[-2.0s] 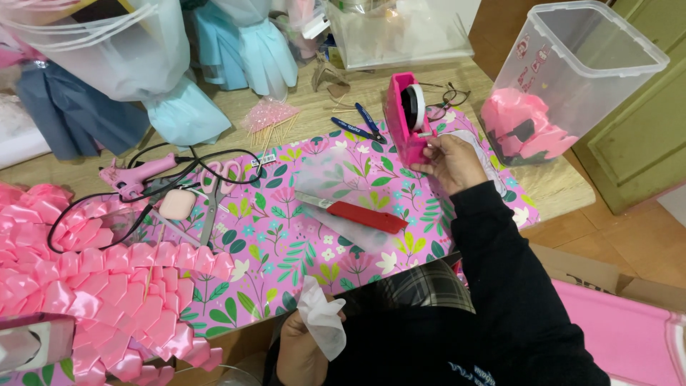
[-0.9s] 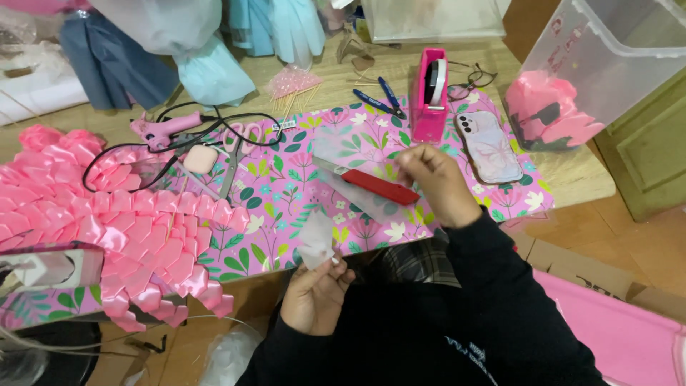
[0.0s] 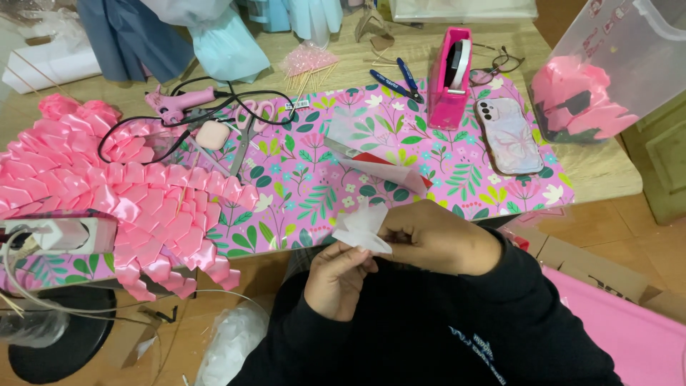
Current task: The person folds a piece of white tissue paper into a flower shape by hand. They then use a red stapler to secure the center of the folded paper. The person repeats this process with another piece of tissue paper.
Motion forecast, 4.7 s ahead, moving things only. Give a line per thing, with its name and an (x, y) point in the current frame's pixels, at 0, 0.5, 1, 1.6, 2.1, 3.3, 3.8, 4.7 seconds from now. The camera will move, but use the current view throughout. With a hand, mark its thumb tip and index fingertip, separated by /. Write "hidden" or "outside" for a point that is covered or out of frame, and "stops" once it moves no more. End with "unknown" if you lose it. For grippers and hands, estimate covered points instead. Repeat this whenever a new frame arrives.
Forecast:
white folded tissue paper flower: (362, 229) (364, 244) (364, 254) (370, 237) (348, 233) (378, 234) (362, 235) (361, 234)
left hand: (365, 251)/(360, 256) (371, 256)/(376, 235) (373, 260)/(373, 253) (365, 248)/(364, 245) (361, 252)/(362, 233) (370, 252)/(367, 252) (373, 255)/(370, 243) (370, 254)/(371, 244)
right hand: (376, 252)/(389, 250) (383, 253)/(388, 252) (381, 253)/(376, 231) (375, 242)/(380, 236) (373, 257)/(378, 236) (377, 253)/(381, 215) (377, 255)/(384, 212) (378, 251)/(384, 209)

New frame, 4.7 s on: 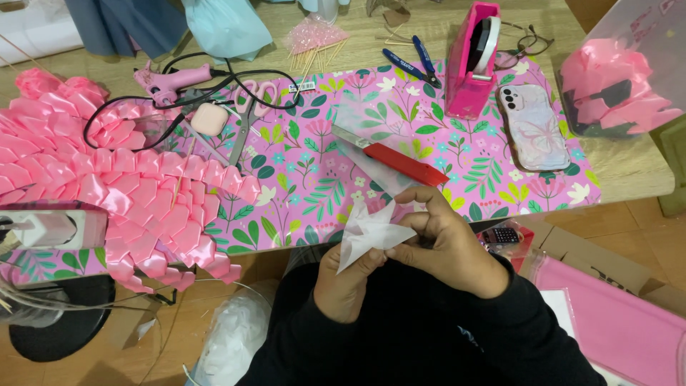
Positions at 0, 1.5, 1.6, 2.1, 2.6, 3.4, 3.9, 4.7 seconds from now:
white folded tissue paper flower: (371, 232) (390, 241) (389, 242) (390, 249) (394, 284) (370, 286) (293, 317) hidden
left hand: (380, 253)/(381, 242) (404, 292)/(407, 267) (406, 292)/(398, 293) (393, 283)/(411, 286) (398, 291)/(416, 279) (381, 295)/(397, 279) (309, 320)/(305, 304) (244, 350)/(243, 361)
right hand: (390, 252)/(398, 206) (377, 285)/(420, 176) (379, 291)/(420, 186) (382, 282)/(457, 187) (397, 262)/(460, 221) (365, 290)/(412, 232) (297, 310)/(279, 290) (244, 357)/(208, 343)

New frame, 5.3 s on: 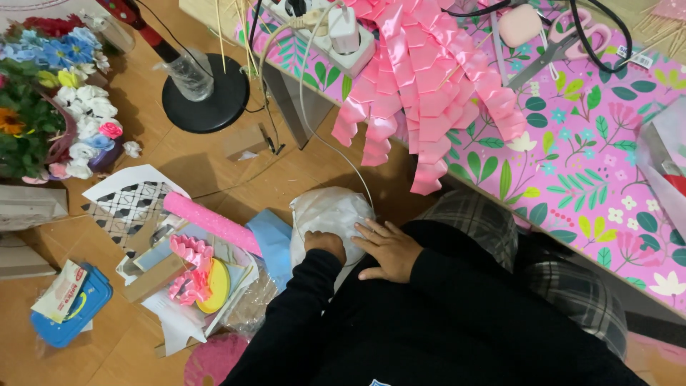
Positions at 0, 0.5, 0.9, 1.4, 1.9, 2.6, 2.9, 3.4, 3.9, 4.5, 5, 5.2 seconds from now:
flat translucent white paper sheet: (665, 161) (665, 161) (665, 161) (665, 161) (665, 161) (665, 161) (677, 176) (626, 230) (578, 244) (617, 279) (648, 289) (679, 297)
red utility knife: (675, 172) (675, 172) (675, 172) (675, 172) (675, 172) (675, 172) (675, 172) outside outside outside stops
left hand: (340, 246)/(331, 250) (343, 247)/(333, 246) (347, 240)/(330, 246) (354, 221)/(343, 221) (346, 253)/(343, 246) (496, 303)/(472, 306) (580, 301)/(581, 298) (588, 264)/(603, 274) (567, 264)/(575, 275) (567, 271)/(583, 246) (568, 270)/(627, 260) (644, 309)/outside
right hand: (360, 279)/(354, 240) (359, 278)/(355, 241) (357, 277)/(359, 243) (361, 276)/(363, 247) (363, 271)/(365, 247) (675, 260)/outside outside (608, 294)/(622, 283) (679, 261)/outside outside outside outside

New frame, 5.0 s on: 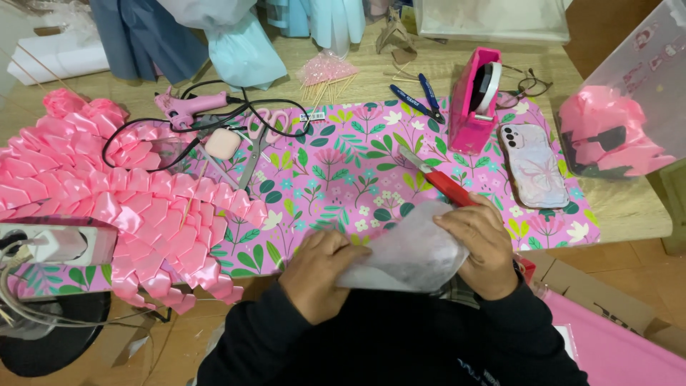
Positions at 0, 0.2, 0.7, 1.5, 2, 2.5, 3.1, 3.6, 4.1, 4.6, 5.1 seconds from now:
flat translucent white paper sheet: (407, 255) (413, 254) (386, 224) (376, 242) (362, 218) (360, 207) (358, 211) (360, 217) (358, 225) (344, 225) (350, 224)
left hand: (351, 284)/(368, 253) (387, 284)/(396, 244) (340, 210)/(351, 194) (339, 262)/(356, 249) (335, 238)/(307, 200) (336, 243)/(331, 220) (327, 234)/(318, 210) (329, 254)/(335, 232) (337, 257)/(342, 241) (332, 253)/(331, 248) (332, 217)/(331, 186)
right hand: (440, 234)/(437, 222) (453, 234)/(436, 224) (435, 262)/(411, 255) (402, 266)/(395, 230) (394, 220)/(414, 171) (389, 219)/(407, 165) (390, 223)/(403, 178) (391, 227)/(396, 183) (359, 276)/(358, 239) (352, 287)/(351, 244) (354, 288)/(356, 249)

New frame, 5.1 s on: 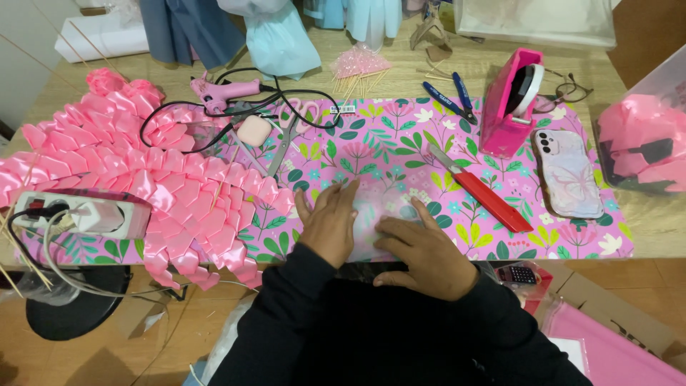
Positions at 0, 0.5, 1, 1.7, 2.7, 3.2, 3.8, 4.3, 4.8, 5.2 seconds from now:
flat translucent white paper sheet: (372, 220) (375, 218) (369, 220) (369, 222) (367, 220) (373, 202) (388, 197) (389, 196) (390, 196) (400, 193)
left hand: (355, 211)/(357, 180) (364, 204)/(367, 177) (338, 215)/(341, 193) (341, 223)/(347, 213) (346, 225)/(346, 215) (351, 219)/(322, 183) (369, 211)/(355, 179) (373, 205)/(359, 177) (374, 208)/(366, 183) (404, 204)/(399, 170)
right hand: (374, 283)/(379, 245) (374, 283)/(377, 243) (374, 277)/(375, 237) (380, 262)/(382, 240) (385, 244)/(386, 235) (405, 197)/(402, 198) (421, 198)/(421, 174) (414, 199)/(416, 185) stops

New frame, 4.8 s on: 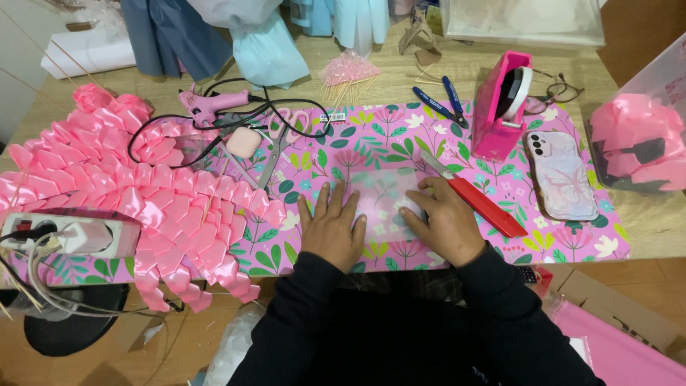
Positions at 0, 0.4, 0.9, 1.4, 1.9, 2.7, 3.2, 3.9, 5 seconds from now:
flat translucent white paper sheet: (381, 205) (390, 202) (392, 203) (392, 200) (394, 201) stops
red utility knife: (476, 198) (476, 198) (476, 198) (476, 198) (476, 198) (472, 197) (484, 216) (464, 298) (434, 258)
left hand: (365, 218)/(357, 193) (395, 213)/(389, 179) (395, 217)/(385, 183) (397, 219)/(393, 186) (398, 217)/(393, 185) (398, 217)/(393, 185) (399, 217)/(393, 185) (396, 217)/(392, 185) (410, 224)/(394, 186)
right hand: (404, 211)/(406, 194) (402, 211)/(406, 192) (402, 211)/(404, 193) (401, 202)/(412, 183) (406, 211)/(412, 194) (502, 243)/(504, 215) (484, 232)/(484, 206) (477, 337)/(472, 295) (434, 300)/(434, 262)

